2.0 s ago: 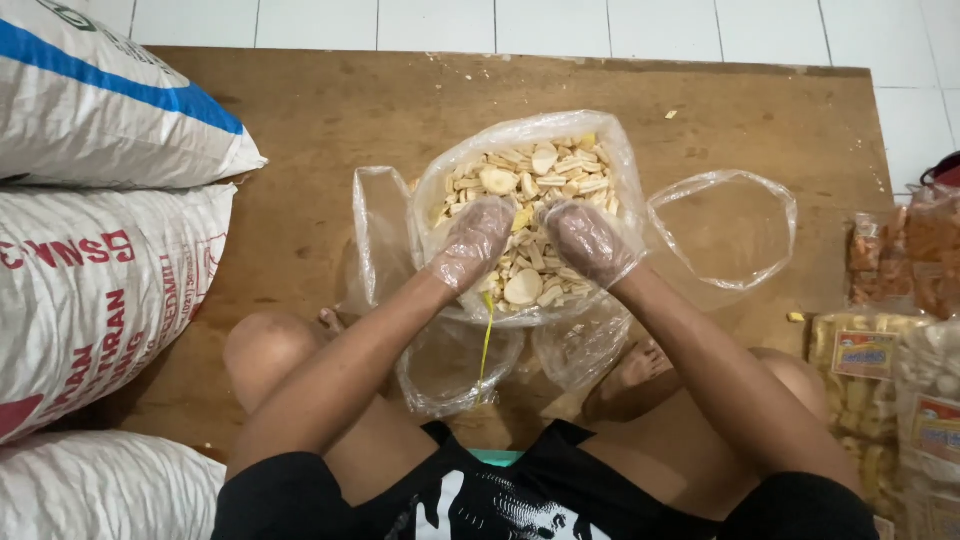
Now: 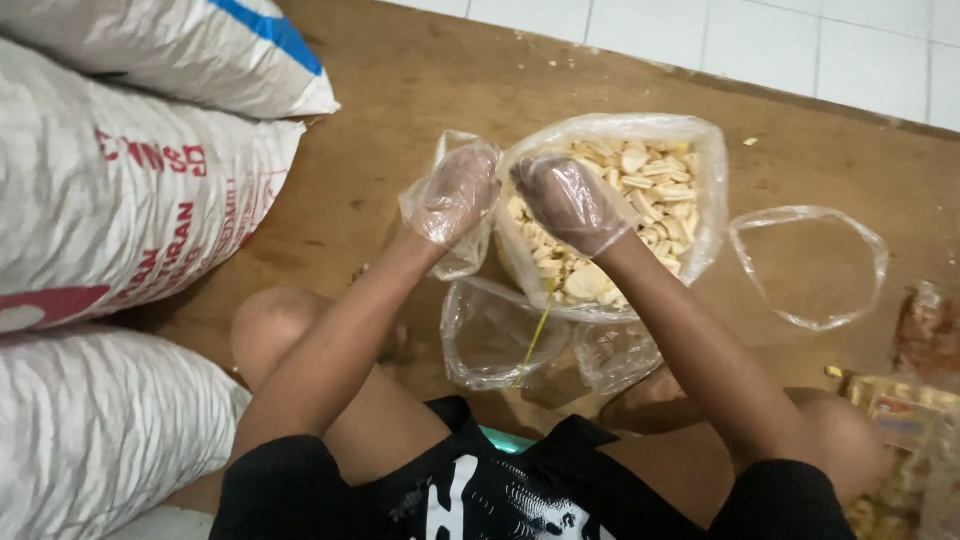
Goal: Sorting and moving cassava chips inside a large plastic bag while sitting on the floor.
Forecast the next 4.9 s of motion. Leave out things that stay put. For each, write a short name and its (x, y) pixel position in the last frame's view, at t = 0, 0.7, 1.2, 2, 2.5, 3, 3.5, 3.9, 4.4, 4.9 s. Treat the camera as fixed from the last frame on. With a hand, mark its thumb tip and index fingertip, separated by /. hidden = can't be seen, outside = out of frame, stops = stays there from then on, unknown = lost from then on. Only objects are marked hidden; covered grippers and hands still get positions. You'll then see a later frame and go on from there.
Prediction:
left hand: (490, 182)/(488, 161) (456, 185)/(452, 194) (496, 186)/(483, 152) (604, 188)/(610, 183) (599, 196)/(598, 190) (590, 203)/(610, 179) (591, 182)/(590, 182) (497, 153)/(512, 153) (451, 168)/(451, 165) (449, 194)/(441, 190)
right hand: (512, 176)/(528, 179) (459, 207)/(465, 218) (564, 181)/(562, 173) (666, 189)/(642, 172) (676, 189)/(638, 154) (602, 206)/(602, 198) (604, 200)/(599, 199) (542, 195)/(537, 172) (479, 226)/(482, 199) (471, 264)/(480, 272)

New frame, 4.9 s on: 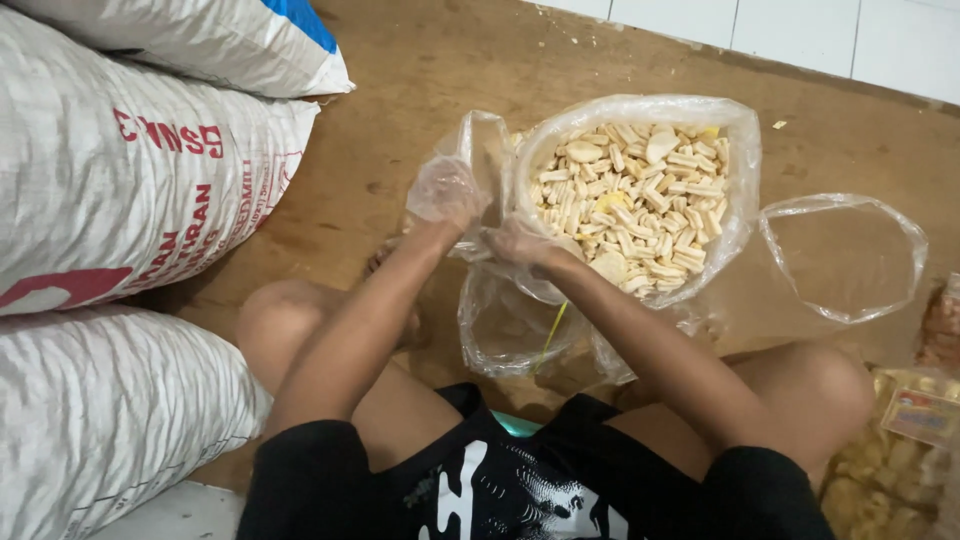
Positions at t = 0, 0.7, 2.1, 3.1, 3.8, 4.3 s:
small clear plastic bag: (478, 186) (450, 146) (470, 167) (470, 175) (475, 139) (460, 133)
left hand: (463, 177)/(455, 172) (397, 134)/(386, 123) (432, 136)/(412, 141) (441, 161)/(425, 158) (450, 131)/(422, 126) (422, 129)/(410, 133)
right hand: (485, 247)/(494, 256) (502, 181)/(508, 186) (549, 180)/(576, 171) (503, 220)/(509, 233) (531, 211)/(513, 177) (597, 233)/(600, 205)

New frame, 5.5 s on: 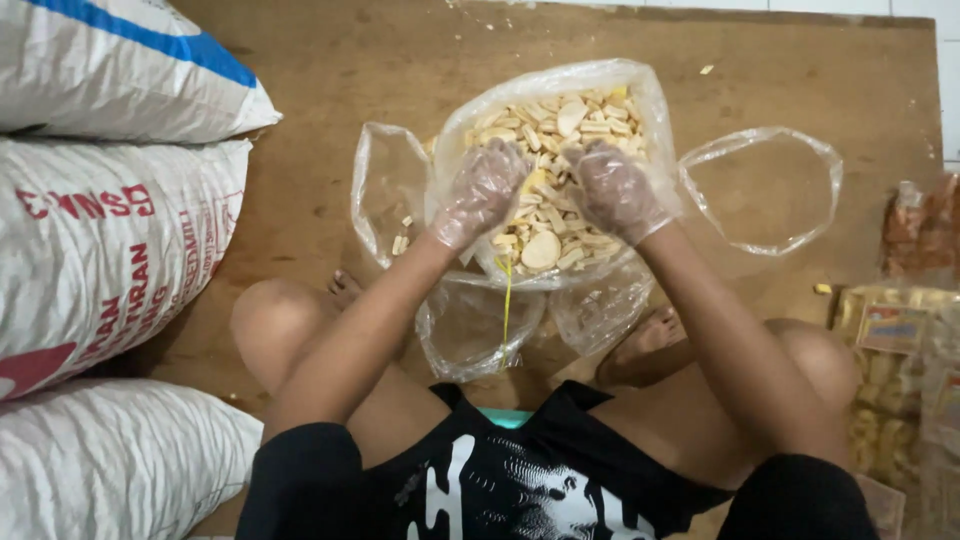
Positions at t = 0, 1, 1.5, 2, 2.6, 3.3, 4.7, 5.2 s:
pale ridged cassava chip: hidden hidden hidden hidden hidden hidden (548, 147) (482, 160)
left hand: (516, 170)/(523, 163) (495, 140)/(512, 133) (510, 141)/(519, 140) (426, 142)/(433, 153) (389, 169)/(382, 171) (513, 169)/(522, 158) (469, 125)/(480, 112) (403, 133)/(422, 120)
right hand: (574, 191)/(564, 155) (562, 166)/(569, 136) (559, 160)/(549, 142) (471, 182)/(457, 162) (407, 196)/(401, 182) (577, 213)/(576, 181) (548, 161)/(550, 142) (479, 176)/(482, 151)

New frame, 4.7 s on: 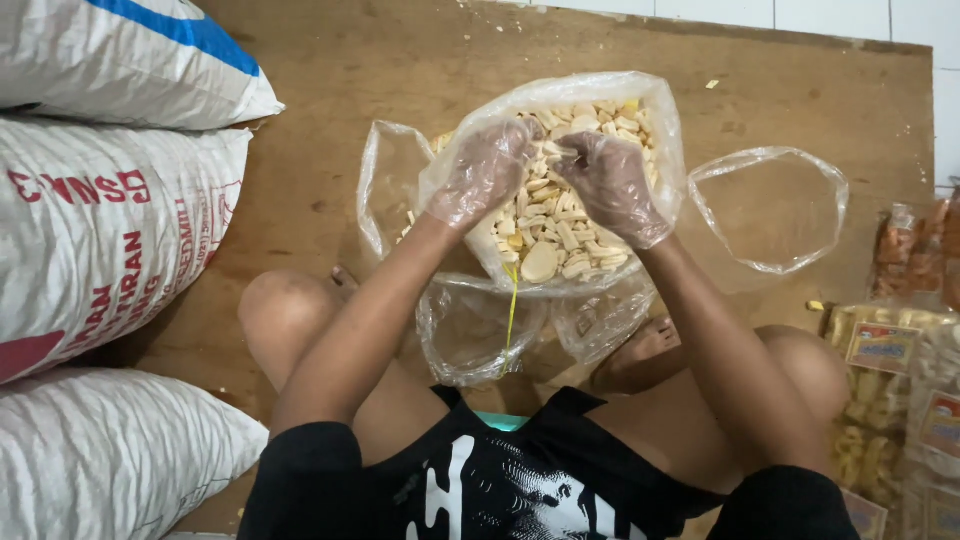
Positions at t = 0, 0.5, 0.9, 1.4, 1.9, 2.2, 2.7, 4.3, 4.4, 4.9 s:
pale ridged cassava chip: (558, 150) (495, 158) (428, 175) hidden hidden hidden hidden hidden hidden hidden
left hand: (479, 124)/(492, 112) (417, 128)/(437, 116) (380, 159)/(384, 143) (383, 133)/(375, 114) (483, 144)/(483, 140) (522, 184)/(516, 190) (513, 178)/(512, 186) (409, 181)/(400, 173) (406, 180)/(400, 173) (408, 159)/(395, 165)
right hand: (557, 164)/(560, 145) (491, 174)/(495, 150) (435, 187)/(428, 163) (481, 171)/(463, 156) (583, 204)/(588, 184) (547, 232)/(542, 198) (523, 212)/(536, 215) (439, 190)/(432, 172) (438, 191)/(428, 174) (487, 196)/(467, 182)

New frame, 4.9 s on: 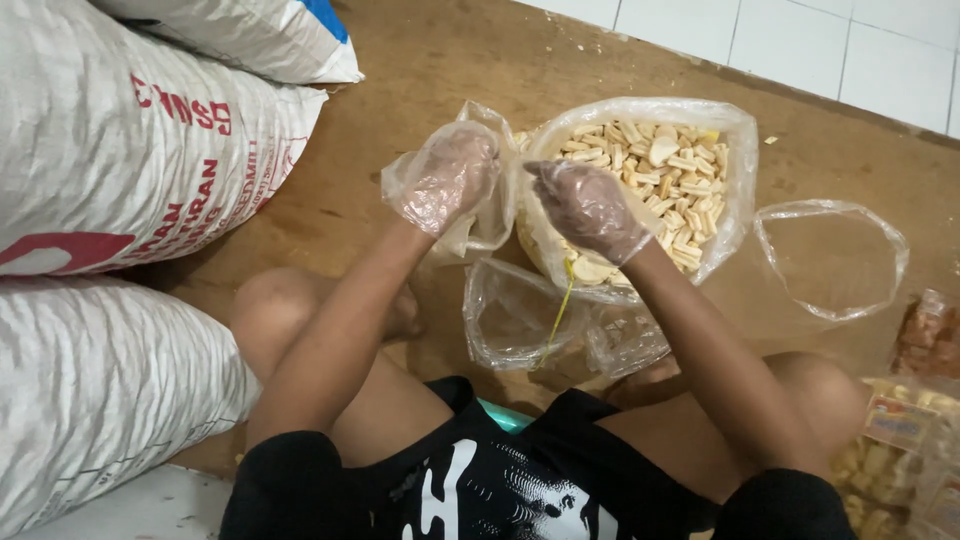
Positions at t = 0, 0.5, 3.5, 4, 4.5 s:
left hand: (483, 145)/(470, 148) (573, 178)/(563, 163) (454, 155)/(466, 155) (567, 184)/(563, 190) (658, 248)/(654, 220)
right hand: (550, 195)/(533, 178) (651, 206)/(654, 182) (527, 178)/(522, 166) (641, 180)/(656, 162) (696, 235)/(716, 196)

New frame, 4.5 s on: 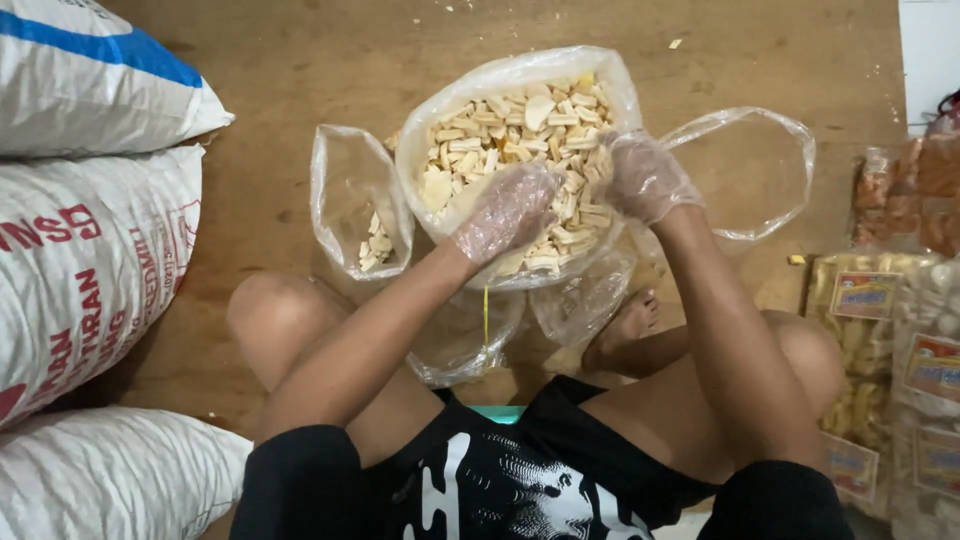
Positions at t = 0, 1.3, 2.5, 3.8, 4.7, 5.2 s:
left hand: (556, 218)/(545, 190) (513, 165)/(518, 156) (315, 158)/(321, 167) (414, 158)/(406, 168) (528, 173)/(516, 185) (502, 162)/(491, 171)
right hand: (596, 189)/(605, 144) (554, 145)/(547, 145) (428, 179)/(406, 170) (480, 162)/(474, 142) (545, 179)/(549, 169) (532, 160)/(528, 137)

